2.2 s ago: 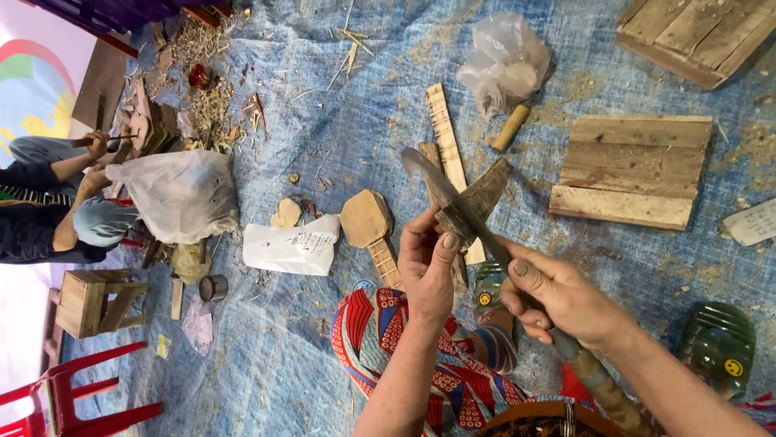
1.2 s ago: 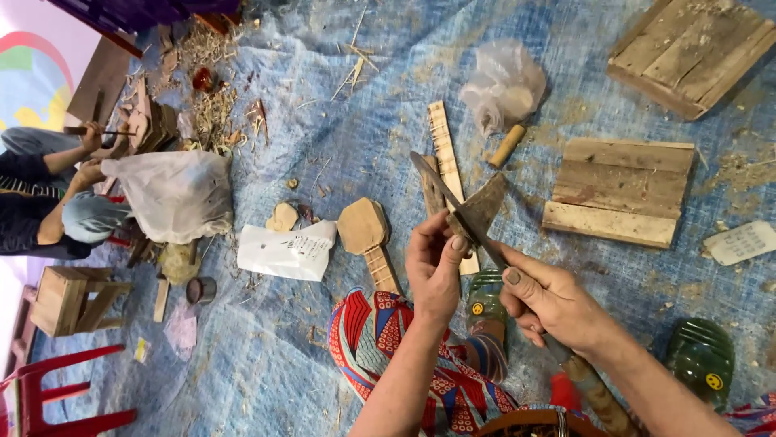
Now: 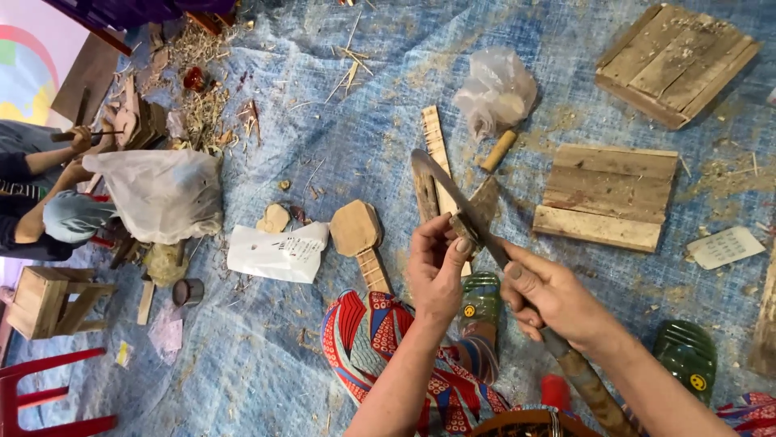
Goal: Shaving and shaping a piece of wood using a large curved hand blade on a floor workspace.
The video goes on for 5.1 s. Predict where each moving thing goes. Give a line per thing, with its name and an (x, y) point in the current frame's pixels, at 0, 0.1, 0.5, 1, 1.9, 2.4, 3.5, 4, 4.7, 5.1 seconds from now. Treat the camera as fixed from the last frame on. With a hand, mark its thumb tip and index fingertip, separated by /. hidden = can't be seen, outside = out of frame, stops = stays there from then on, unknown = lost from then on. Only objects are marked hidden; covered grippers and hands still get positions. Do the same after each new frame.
left hand: (463, 240)/(450, 218) (468, 245)/(451, 219) (465, 249)/(450, 223) (471, 252)/(454, 225) (474, 249)/(458, 221) (468, 248)/(453, 222) (474, 244)/(457, 220) stops
right hand: (510, 263)/(496, 239) (511, 279)/(495, 241) (520, 268)/(488, 247) (511, 280)/(496, 249) (514, 291)/(499, 246) (513, 282)/(491, 247) (523, 267)/(500, 245) (512, 287)/(504, 245) (522, 272)/(502, 248) (516, 287)/(509, 245)

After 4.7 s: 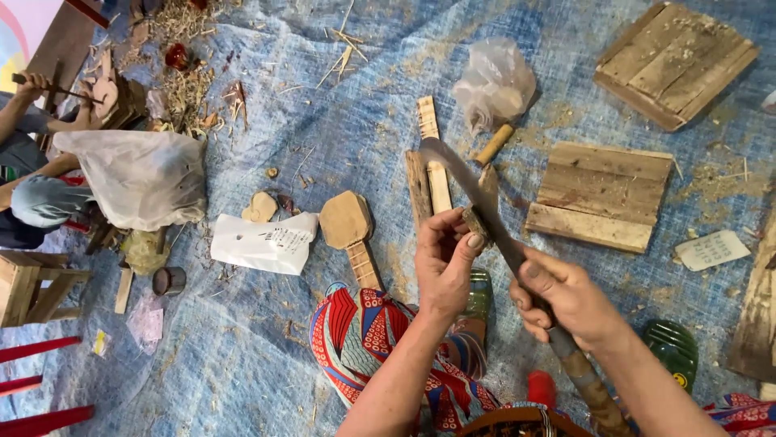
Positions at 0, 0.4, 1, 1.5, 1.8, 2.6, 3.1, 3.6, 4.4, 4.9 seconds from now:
large curved blade with wooden handle: (517, 261) (515, 262) (515, 263) (528, 269) (516, 262) (517, 260) (521, 293) (540, 275) (547, 229) (550, 231)
small tapered piece of wood: (484, 203) (488, 199) (488, 200) (489, 199) (490, 195) (486, 199) (479, 225) (507, 227) (507, 186) (514, 195)
left hand: (478, 235)/(462, 210) (480, 238)/(465, 209) (481, 239)/(464, 212) (481, 234)/(464, 207) (481, 233)/(465, 208) (468, 222)/(455, 202) (472, 213)/(451, 192) (507, 236)/(497, 203) (513, 210)/(505, 175) (521, 214)/(509, 180)
right hand: (523, 265)/(503, 240) (517, 280)/(510, 237) (519, 285)/(512, 245) (535, 287)/(513, 244) (513, 279)/(512, 239) (516, 264)/(503, 234) (499, 256)/(488, 216) (541, 255)/(535, 256) (550, 231)/(528, 200) (561, 232)/(536, 205)

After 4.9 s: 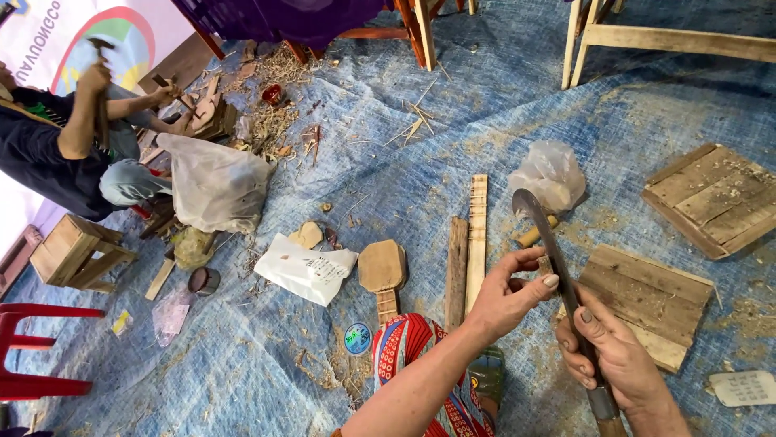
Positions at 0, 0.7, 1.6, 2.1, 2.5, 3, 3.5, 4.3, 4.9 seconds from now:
large curved blade with wooden handle: (572, 308) (576, 310) (596, 312) (575, 316) (576, 319) (580, 324) (590, 329) (571, 314) (573, 317)
small tapered piece of wood: (547, 266) (554, 265) (562, 261) (560, 256) (561, 257) (558, 255) stops
right hand: (583, 310)/(562, 283) (588, 314)/(567, 282) (601, 318)/(588, 274) (586, 321)/(573, 289) (579, 327)/(571, 287) (585, 335)/(570, 294) (603, 343)/(583, 297) (580, 325)/(572, 294) (579, 324)/(566, 289)

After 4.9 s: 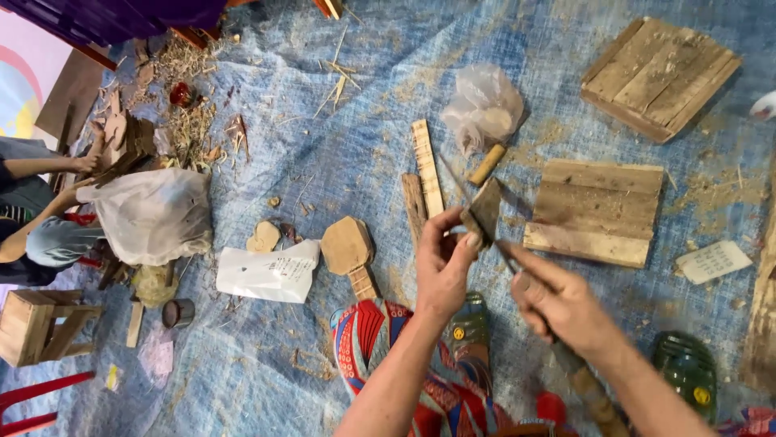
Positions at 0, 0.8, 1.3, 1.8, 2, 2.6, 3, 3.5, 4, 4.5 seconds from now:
right hand: (518, 278)/(504, 240) (528, 264)/(508, 241) (523, 272)/(510, 244) (529, 268)/(512, 249) (531, 264)/(507, 250) (524, 264)/(506, 264) (522, 264)/(514, 300) (515, 261)/(507, 296) (519, 265)/(501, 252) (520, 256)/(498, 266)

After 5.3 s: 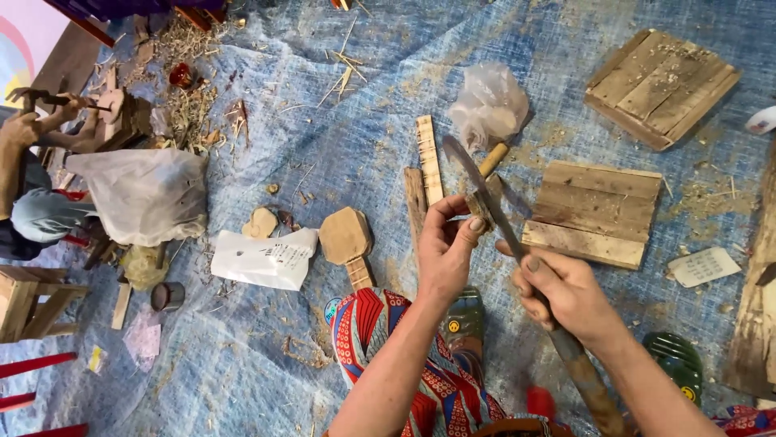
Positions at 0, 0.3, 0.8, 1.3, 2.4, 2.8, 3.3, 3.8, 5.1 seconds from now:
large curved blade with wooden handle: (520, 255) (514, 252) (516, 252) (529, 266) (523, 264) (531, 273) (524, 274) (538, 262) (529, 276)
right hand: (524, 244)/(520, 289) (520, 254)/(517, 288) (523, 247)/(516, 289) (532, 265)/(509, 285) (513, 289)/(521, 239) (522, 299)/(516, 238) (517, 293)/(511, 241) (535, 284)/(535, 254) (521, 308)/(517, 251)

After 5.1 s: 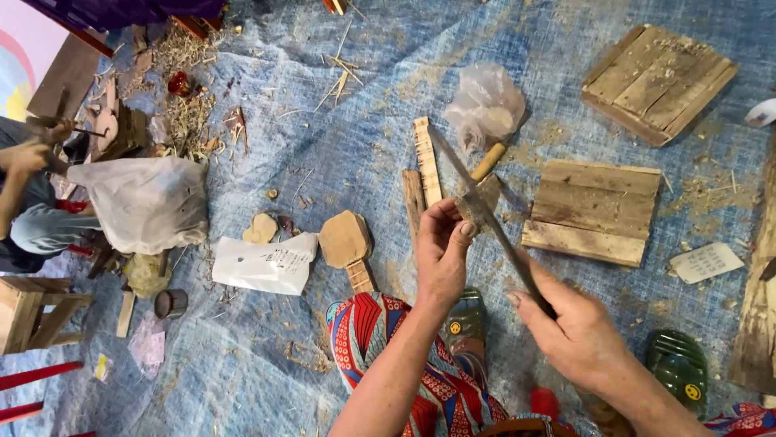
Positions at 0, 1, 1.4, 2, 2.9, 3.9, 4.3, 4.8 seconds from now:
right hand: (520, 309)/(515, 253) (513, 299)/(510, 247) (504, 282)/(498, 259) (507, 289)/(499, 258) (511, 287)/(504, 244) (512, 285)/(508, 238) (520, 295)/(513, 251) (515, 294)/(510, 250)

